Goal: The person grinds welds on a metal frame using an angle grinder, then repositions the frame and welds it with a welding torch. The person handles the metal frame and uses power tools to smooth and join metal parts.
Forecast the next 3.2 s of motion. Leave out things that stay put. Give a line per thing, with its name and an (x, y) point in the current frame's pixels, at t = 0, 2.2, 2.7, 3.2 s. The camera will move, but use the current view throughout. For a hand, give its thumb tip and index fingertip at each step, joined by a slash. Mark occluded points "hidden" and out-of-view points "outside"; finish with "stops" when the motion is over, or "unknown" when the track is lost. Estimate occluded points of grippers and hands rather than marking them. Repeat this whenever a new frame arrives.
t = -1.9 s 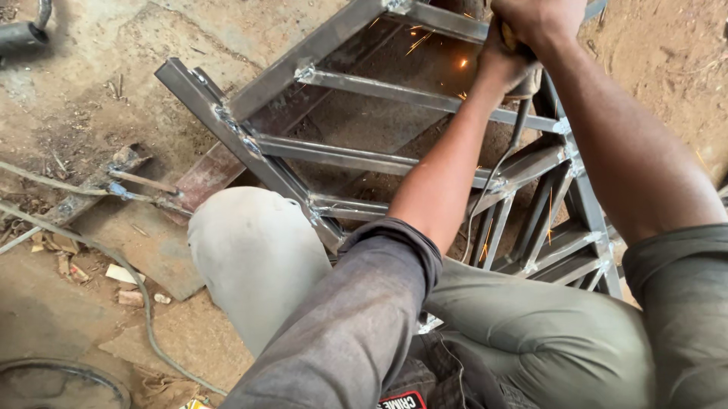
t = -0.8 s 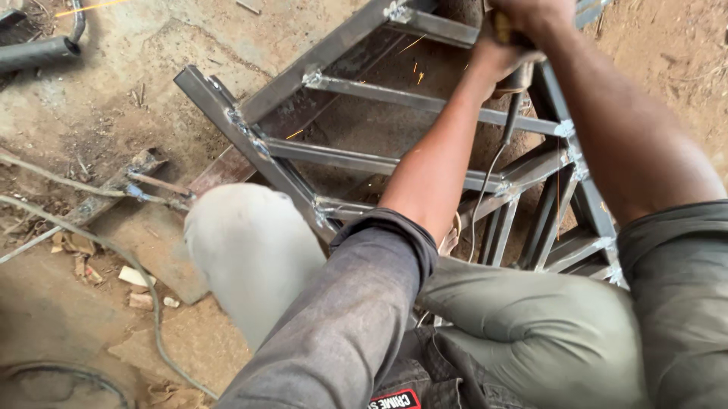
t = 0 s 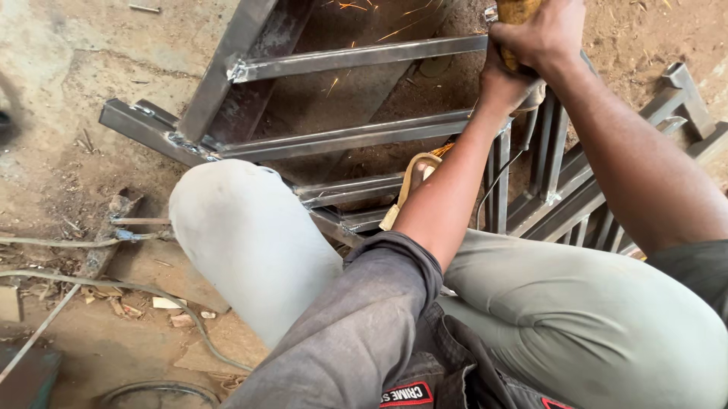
yellow angle grinder: (515, 20) (501, 52) (496, 45) (499, 84)
left hand: (556, 66)/(510, 31) (538, 75)/(503, 30) (533, 76)/(498, 32) (524, 121)/(479, 69)
right hand: (501, 28)/outside (491, 30)/(517, 24) unknown

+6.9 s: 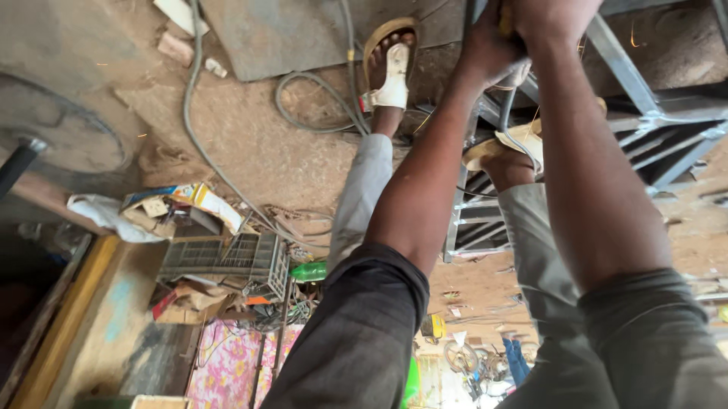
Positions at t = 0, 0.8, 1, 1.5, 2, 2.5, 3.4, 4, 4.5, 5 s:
yellow angle grinder: (507, 23) (508, 22) (500, 28) (489, 24) (482, 8) (486, 11) (493, 23) (472, 44) (447, 140) (457, 158)
left hand: (535, 39)/outside (541, 52)/outside (535, 58)/outside (528, 63)/(486, 7) (500, 53)/(457, 14) (499, 72)/(459, 27) (496, 91)/(461, 41) (482, 120)/(443, 76) (440, 198)/(416, 164) (439, 202)/(430, 165)

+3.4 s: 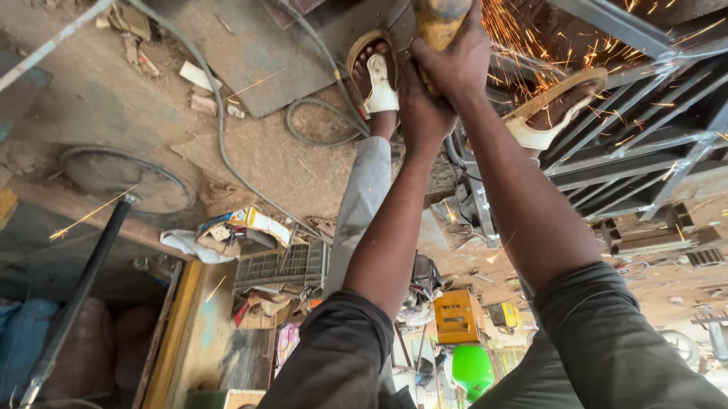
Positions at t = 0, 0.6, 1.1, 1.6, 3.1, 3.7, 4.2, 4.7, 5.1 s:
yellow angle grinder: (439, 25) (432, 50) (438, 140) (467, 156) (493, 287) (441, 284) (409, 230) (397, 214) (402, 214)
left hand: (457, 84)/(411, 50) (456, 112)/(411, 81) (437, 191)/(409, 163) (446, 193)/(431, 159) (431, 318)/(425, 297) (395, 295)/(414, 270) (408, 224)/(422, 201) (403, 208)/(408, 185) (413, 221)/(419, 198)
right hand: (414, 42)/(459, 2) (412, 67)/(448, 41) (408, 152)/(445, 142) (436, 155)/(463, 154) (473, 277)/(462, 254) (415, 258)/(411, 256) (394, 221)/(398, 221) (405, 213)/(399, 211) (404, 207)/(395, 212)

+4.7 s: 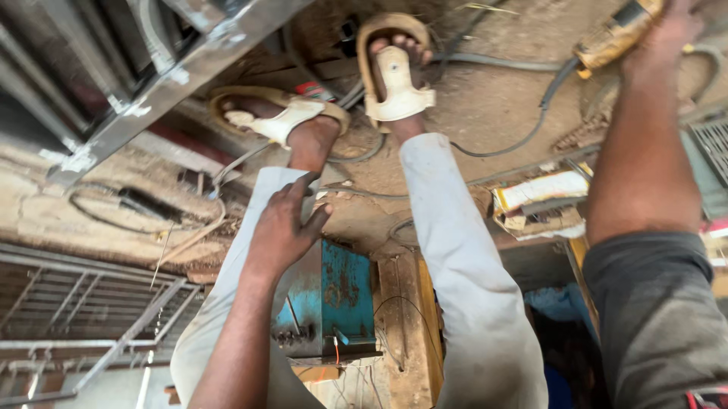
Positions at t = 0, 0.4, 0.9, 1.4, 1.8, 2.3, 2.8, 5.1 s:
yellow angle grinder: (629, 23) outside outside stops
welded steel railing frame: (114, 51) (114, 51) (43, 140) (50, 47) (37, 45) (64, 71) outside hidden
left hand: (331, 210)/(314, 177) (338, 223)/(320, 182) (344, 240)/(320, 189) (339, 230)/(313, 183) (339, 226)/(313, 175) (345, 219)/(320, 178) (353, 297)/(331, 267) outside
right hand: outside outside (345, 44)/outside (326, 4)/outside (320, 18)/outside (325, 7)/outside (314, 152)/(271, 116) unknown

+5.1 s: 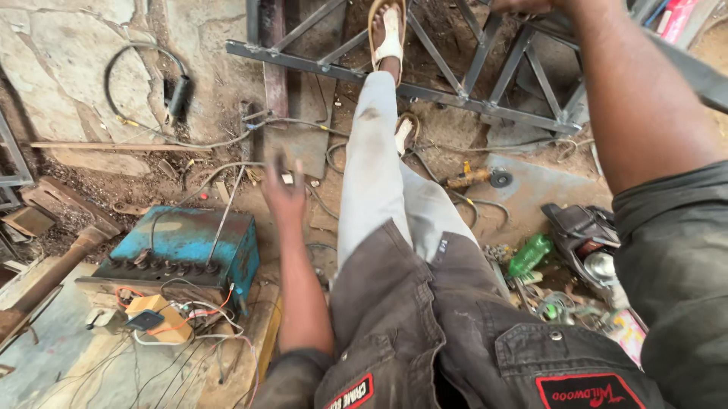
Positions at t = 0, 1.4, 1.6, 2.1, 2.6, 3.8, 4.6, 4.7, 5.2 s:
welded steel railing frame: (677, 68) outside outside (491, 14) (497, 35) (434, 169) (443, 174) (449, 174) (476, 161)
left hand: (301, 163)/(281, 150) (400, 45)/outside (481, 31)/outside (459, 67)/(473, 44) (443, 76)/(458, 58) (359, 239)/(379, 211) (410, 239)/(416, 211) (416, 238)/(420, 212) (433, 219)/(438, 193)
right hand: (495, 36)/(512, 7) (477, 64)/(485, 43) (484, 55)/(507, 18) (630, 150)/(664, 114) (624, 152)/(631, 136) (589, 289)/(592, 261) (574, 263)/(585, 250) (578, 259)/(585, 244) (593, 251)/(592, 227)

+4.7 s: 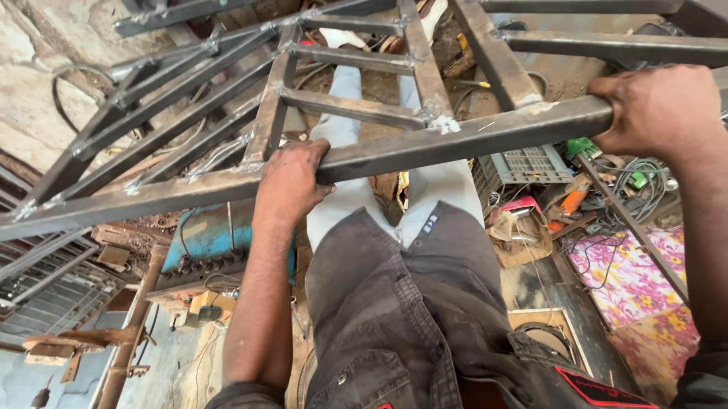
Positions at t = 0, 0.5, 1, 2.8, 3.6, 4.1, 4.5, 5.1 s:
welded steel railing frame: (347, 85) (389, 45) (413, 41) outside (399, 40) (408, 83) (400, 71) (383, 31)
left hand: (333, 189)/(324, 155) (359, 151)/(354, 114) (348, 115)/(355, 68) outside (363, 127)/(361, 105) (345, 199)/(345, 162) (348, 202)/(345, 158) (327, 155)/(329, 109)
right hand: (591, 129)/(601, 100) (624, 104)/(619, 65) (632, 66)/(615, 30) (422, 101)/(429, 85) (582, 71)/(582, 57) (597, 154)/(595, 116) (603, 132)/(607, 108) (581, 102)/(593, 74)

